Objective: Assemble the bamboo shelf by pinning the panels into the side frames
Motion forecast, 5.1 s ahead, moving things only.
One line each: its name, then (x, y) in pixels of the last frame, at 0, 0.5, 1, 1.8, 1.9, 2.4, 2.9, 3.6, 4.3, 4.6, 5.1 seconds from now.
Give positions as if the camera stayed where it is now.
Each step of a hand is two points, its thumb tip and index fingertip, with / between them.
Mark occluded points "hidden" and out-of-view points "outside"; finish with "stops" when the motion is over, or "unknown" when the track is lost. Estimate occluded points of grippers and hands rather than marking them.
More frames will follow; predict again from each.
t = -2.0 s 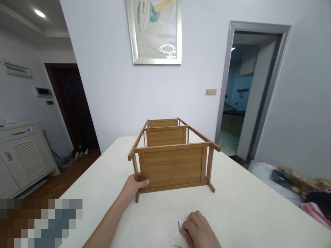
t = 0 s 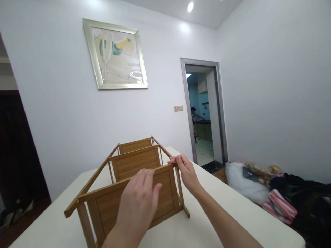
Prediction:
small metal screw: hidden (182, 158) (180, 164) stops
left hand: (157, 185)/(155, 176) (175, 168)/(174, 165) stops
right hand: (177, 155)/(171, 161) (185, 157)/(184, 157) (180, 161)/(183, 161) (179, 163)/(180, 162) (180, 163)/(180, 162) (179, 165)/(178, 163) (179, 164)/(178, 164) (180, 162)/(179, 163) (180, 162)/(179, 165) stops

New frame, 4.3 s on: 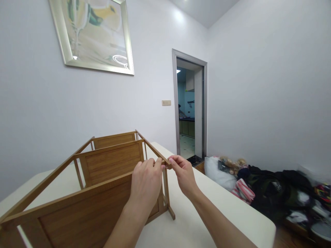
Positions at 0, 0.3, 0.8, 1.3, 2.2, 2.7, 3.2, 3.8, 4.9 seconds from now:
three-tier bamboo shelf: (102, 186) (102, 186) (103, 184) (104, 183) (104, 183) (105, 181) (105, 182) (108, 179) (112, 179)
left hand: (161, 164)/(161, 162) (161, 164)/(161, 161) (161, 164)/(161, 161) (160, 164)/(161, 161) (160, 164)/(160, 162) (159, 165)/(159, 161) (159, 165)/(159, 161) (159, 165)/(160, 159) (155, 169)/(156, 171)
right hand: (169, 158)/(168, 161) (169, 157)/(168, 163) (169, 159)/(166, 161) (168, 158)/(166, 161) (168, 156)/(169, 168) (167, 158)/(167, 162) (166, 154)/(168, 167) (166, 159)/(165, 162) (165, 160)/(165, 174)

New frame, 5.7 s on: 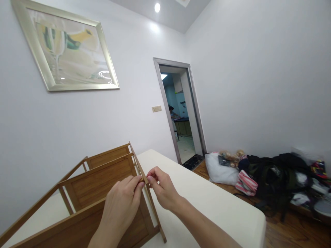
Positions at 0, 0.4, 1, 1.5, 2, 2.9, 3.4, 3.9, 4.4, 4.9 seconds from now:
three-tier bamboo shelf: (94, 201) (94, 202) (94, 200) (94, 200) (95, 200) (94, 201) (94, 201) (93, 203) (91, 214) (97, 208)
left hand: (140, 182)/(144, 180) (141, 182)/(144, 180) (141, 181)/(144, 181) (141, 181)/(144, 180) (141, 181)/(144, 180) (141, 182)/(144, 180) (141, 182)/(144, 180) (141, 181)/(142, 184) (135, 186)/(138, 179) outside
right hand: (148, 176)/(147, 179) (149, 176)/(148, 179) (147, 172)/(151, 182) (152, 168)/(152, 178) (149, 176)/(148, 180) (148, 172)/(151, 181) (149, 173)/(149, 179) (149, 174)/(150, 180) (156, 179)/(156, 186) (150, 210)/(150, 202)

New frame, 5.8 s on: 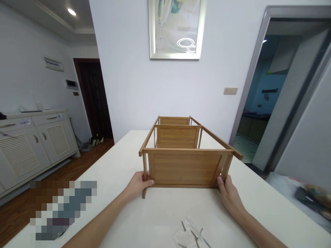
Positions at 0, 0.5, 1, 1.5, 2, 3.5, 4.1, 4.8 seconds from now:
small metal screw: (184, 226) (184, 226) (184, 226) (184, 226) (184, 226) (150, 174) (157, 180) (152, 178)
left hand: (155, 180)/(152, 179) (156, 182)/(153, 180) (155, 183)/(153, 180) (150, 180)/(150, 175) (154, 187)/(154, 183) (151, 175)/(153, 174) (158, 177)/(159, 181) (154, 176)/(155, 180)
right hand: (218, 177)/(217, 173) (215, 186)/(214, 180) (213, 189)/(215, 186) (215, 187)/(214, 183) (218, 181)/(215, 176) (219, 180)/(214, 175) (183, 161)/(181, 155) (163, 147)/(167, 153)

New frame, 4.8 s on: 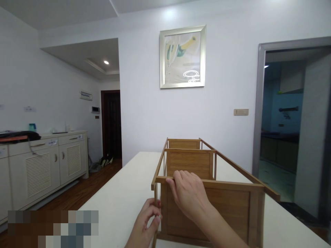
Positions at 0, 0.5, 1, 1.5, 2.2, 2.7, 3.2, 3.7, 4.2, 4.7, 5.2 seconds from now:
small metal screw: (158, 218) (154, 205) (151, 192) (147, 179) (154, 179) stops
left hand: (160, 215)/(161, 221) (158, 214)/(160, 218) (158, 213)/(160, 218) (148, 176)/(149, 175) (153, 175)/(153, 174) (154, 177)/(155, 175) (154, 177)/(157, 180) (156, 176)/(155, 182) (156, 176)/(154, 183) (155, 175)/(153, 185) (153, 173)/(154, 185)
right hand: (171, 177)/(175, 184) (164, 183)/(150, 170) (162, 181)/(152, 176) (164, 181)/(153, 175) (164, 181)/(154, 176) (164, 181)/(154, 175) (164, 181)/(155, 176) (166, 183)/(155, 176) (164, 183)/(154, 176) (163, 183)/(154, 177) (165, 184)/(158, 180)

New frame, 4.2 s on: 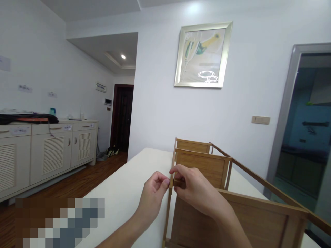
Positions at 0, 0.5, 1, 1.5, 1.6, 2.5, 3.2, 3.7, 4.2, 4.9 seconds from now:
three-tier bamboo shelf: (213, 198) (213, 197) (214, 197) (220, 200) (220, 200) (216, 202) stops
right hand: (179, 186)/(169, 177) (178, 186)/(169, 177) (180, 187)/(173, 181) (189, 226)/(181, 220) (191, 235)/(185, 235) outside/(170, 232) outside/(168, 237) (171, 246)/(169, 239) (169, 247)/(169, 238) (171, 247)/(169, 236)

